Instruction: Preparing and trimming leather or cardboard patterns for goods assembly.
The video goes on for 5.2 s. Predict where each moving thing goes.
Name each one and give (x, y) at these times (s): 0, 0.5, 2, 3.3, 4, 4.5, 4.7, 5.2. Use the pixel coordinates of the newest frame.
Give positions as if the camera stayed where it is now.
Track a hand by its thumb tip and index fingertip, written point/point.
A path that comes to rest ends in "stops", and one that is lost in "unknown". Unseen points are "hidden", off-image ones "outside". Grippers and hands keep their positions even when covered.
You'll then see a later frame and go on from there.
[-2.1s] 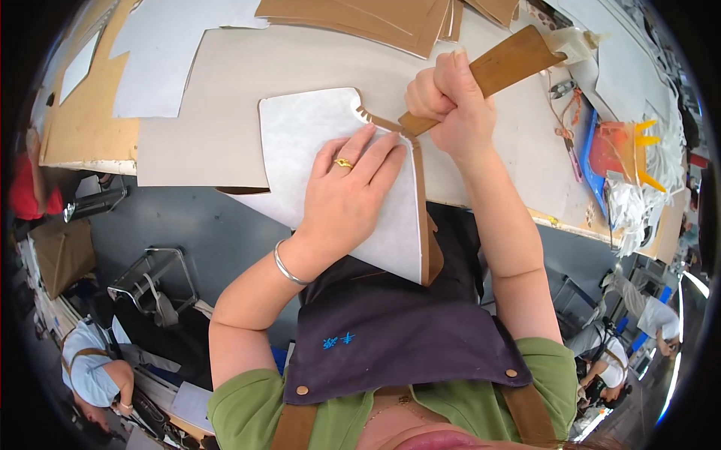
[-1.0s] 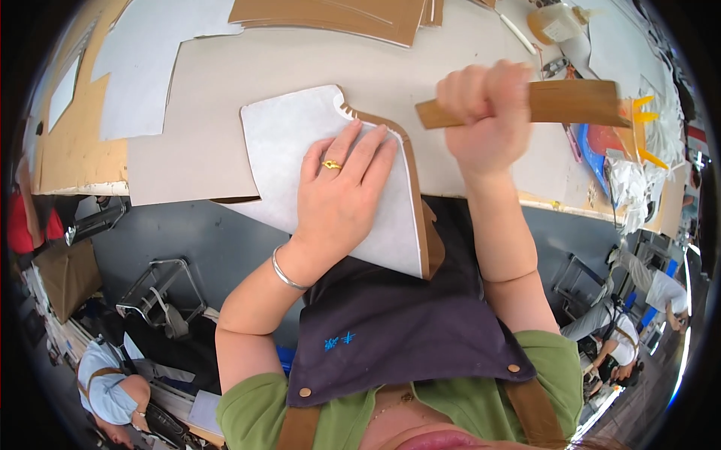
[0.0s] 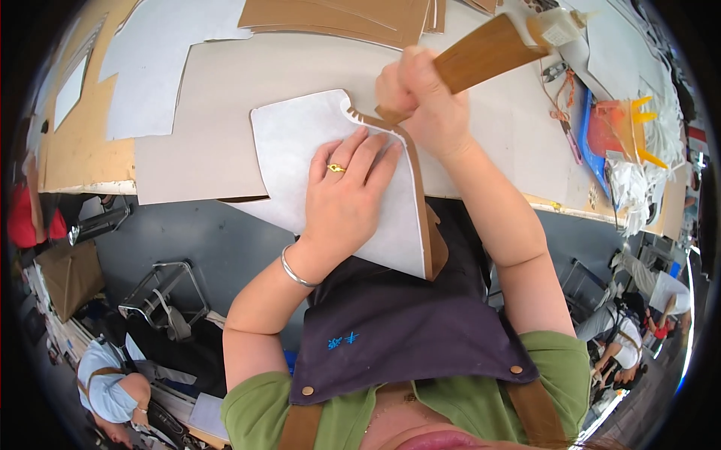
flat bamboo folding tool: (462, 67) (502, 68) (541, 113) stops
brown leather panel with white backing: (335, 184) (334, 182) (215, 206) (381, 119) (397, 55) outside outside outside
left hand: (364, 172)/(391, 143) (374, 172)/(393, 146) (70, 271)/(69, 299) (455, 125)/(451, 67) (215, 57)/(204, 55) (343, 14)/outside (340, 20)/outside (243, 36)/(218, 3)
right hand: (427, 43)/(422, 91) (474, 42)/(461, 90) (494, 128)/(503, 120) (479, 212)/(505, 145) (543, 133)/(550, 105) outside outside (482, 2)/outside

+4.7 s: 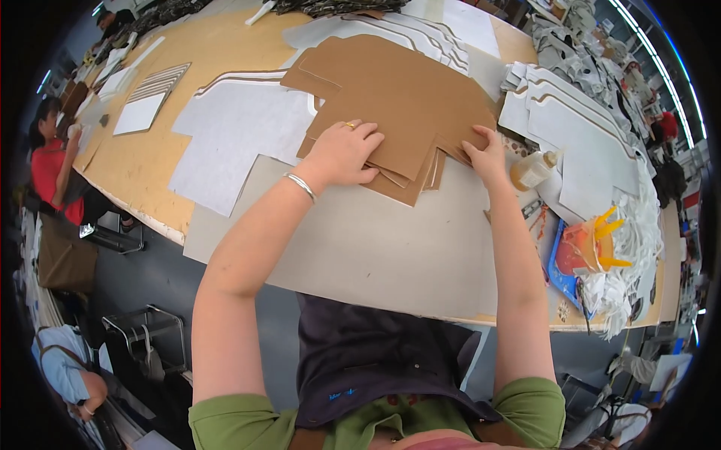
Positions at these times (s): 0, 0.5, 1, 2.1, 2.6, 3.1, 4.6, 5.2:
brown leather panel with white backing: (397, 108) (391, 162) stops
brown leather panel with white backing: (241, 130) (241, 130) (231, 136) (264, 280) (328, 285) (334, 280) (351, 270) (347, 273)
left hand: (369, 168)/(377, 139) (298, 161)/(287, 126) (280, 149)/(283, 131) (355, 333)/(347, 287) (370, 279)/(361, 235) (376, 251)/(379, 236) (402, 263)/(414, 261) (399, 250)/(411, 247)
right hand: (463, 144)/(473, 130) (476, 158)/(484, 142) (369, 220)/(364, 216) (404, 202)/(380, 211) (430, 276)/(420, 245) (427, 269)/(430, 247) (433, 270)/(434, 265) (424, 271)/(425, 261)

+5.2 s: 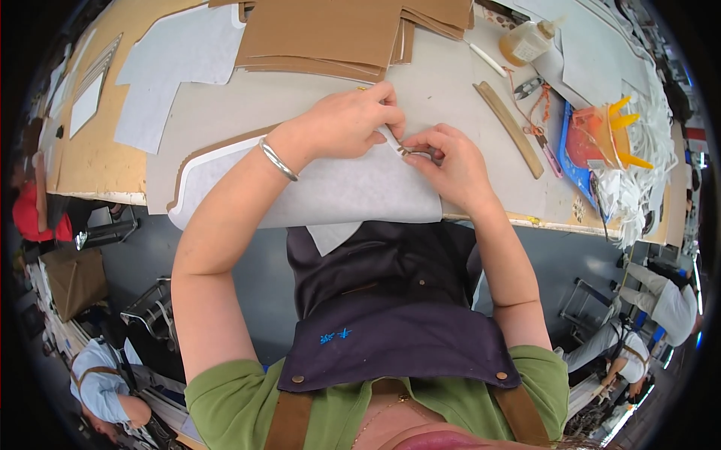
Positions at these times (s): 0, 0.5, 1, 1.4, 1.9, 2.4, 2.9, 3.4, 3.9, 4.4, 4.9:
flat bamboo folding tool: (509, 128) (509, 128) (509, 128) (509, 128) (507, 128) (482, 174) (473, 152) (463, 129) (438, 98) (433, 91) (411, 80)
brown leather panel with white backing: (310, 178) (311, 176) (308, 173) (314, 172) (303, 176) (311, 197) (310, 197) stops
left hand: (376, 141)/(389, 134) (374, 133)/(384, 130) (379, 160)/(398, 145) (380, 171)/(400, 150) (366, 165)/(380, 140) (387, 197)/(404, 170) (387, 199)/(397, 173) (385, 207)/(398, 177) stops
right hand: (411, 161)/(410, 150) (413, 161)/(401, 143) (419, 160)/(422, 147) (424, 151)/(428, 145) (494, 121)/(506, 111) (458, 184)/(446, 159) (445, 179)/(424, 162) (442, 164)/(420, 153) (426, 154)/(408, 147) (432, 150)/(410, 145) (411, 149)/(394, 145)

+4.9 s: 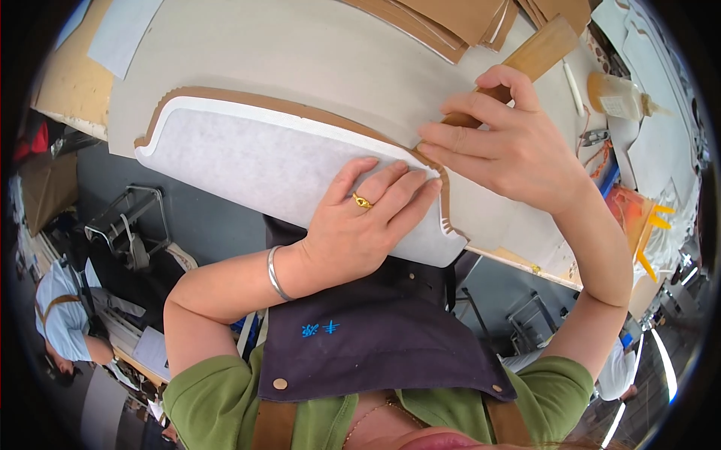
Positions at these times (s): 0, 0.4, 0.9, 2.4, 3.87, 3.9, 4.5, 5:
flat bamboo folding tool: (501, 81) (479, 70) (526, 103) (555, 204) (470, 111) (466, 107) (384, 61) (471, 153)
brown leather panel with white backing: (304, 172) (303, 173) (309, 171) (311, 161) (316, 171) (315, 170) (309, 179) (310, 192)
left hand: (395, 213)/(429, 183) (398, 214)/(430, 184) (401, 204)/(430, 181) (416, 210)/(443, 192) (376, 220)/(413, 198) (378, 221)/(413, 199) (275, 151)/(275, 119) (345, 203)/(360, 175)
right hand: (456, 157)/(439, 144) (436, 145)/(415, 134) (477, 104)/(466, 79) (536, 183)/(529, 170) (427, 160)/(397, 145) (420, 156)/(390, 142) (347, 101)/(316, 95) (430, 184)/(404, 166)

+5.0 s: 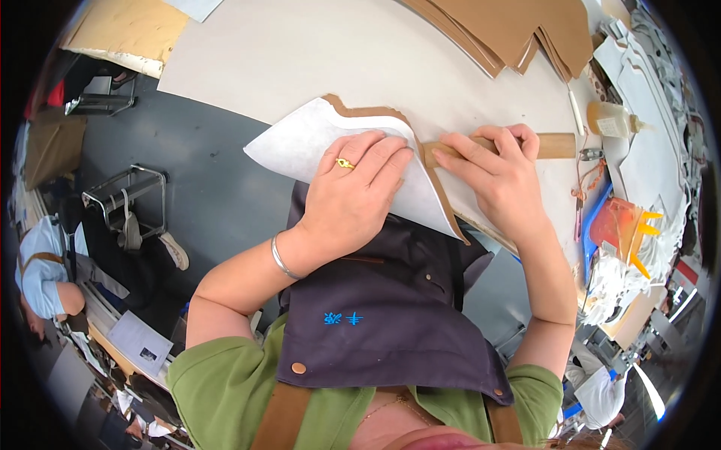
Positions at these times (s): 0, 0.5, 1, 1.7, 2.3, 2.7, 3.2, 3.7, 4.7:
flat bamboo folding tool: (501, 147) (487, 103) (474, 81) (441, 52) (440, 51) (428, 59) (420, 88) (448, 48) (448, 48)
brown leather panel with white backing: (360, 166) (357, 162) (353, 163) (353, 166) (353, 166) (353, 169) (353, 168) (360, 172) (388, 264)
left hand: (390, 182)/(411, 156) (380, 184)/(403, 160) (376, 188)/(406, 160) (380, 191)/(411, 164) (380, 192)/(410, 164) (378, 193)/(413, 164) (381, 191)/(410, 164) (341, 138)/(348, 111) (330, 159)/(357, 117)
right hand: (465, 173)/(445, 155) (452, 139)/(429, 124) (445, 127)/(423, 119) (414, 121)/(396, 110) (416, 123)/(399, 114) (397, 123)/(375, 116) (385, 128)/(359, 112) (387, 141)/(374, 119) (462, 307)/(452, 305)

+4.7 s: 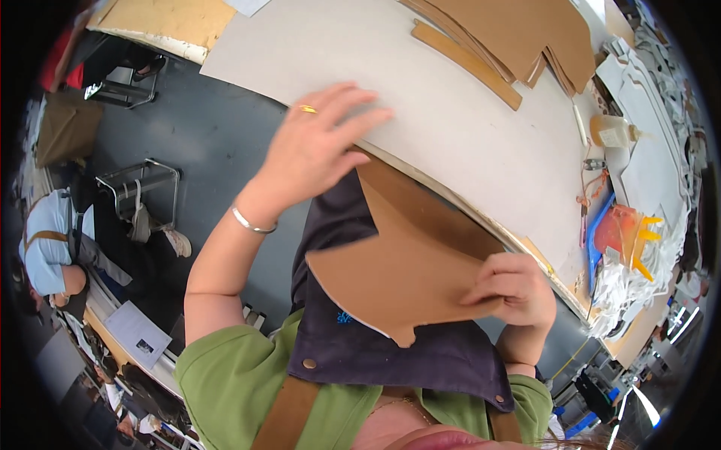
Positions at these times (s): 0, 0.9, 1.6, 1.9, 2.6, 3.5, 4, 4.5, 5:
brown leather panel with white backing: (408, 256) (409, 273) (442, 152) (472, 144) (494, 176) stops
left hand: (358, 155)/(388, 115) (389, 131)/(417, 125) (371, 107)/(379, 90) (369, 123)/(369, 104) (388, 171)/(393, 170) (402, 187)/(394, 199) (389, 159)/(396, 168) (390, 161)/(394, 169) (381, 161)/(385, 173)
right hand: (477, 301)/(468, 297) (458, 326)/(455, 319) (480, 177)/(483, 140) (557, 211)/(565, 172) (443, 177)/(426, 157) (442, 184)/(435, 177) (440, 184)/(435, 176) (439, 183)/(432, 176) (431, 184)/(427, 176)

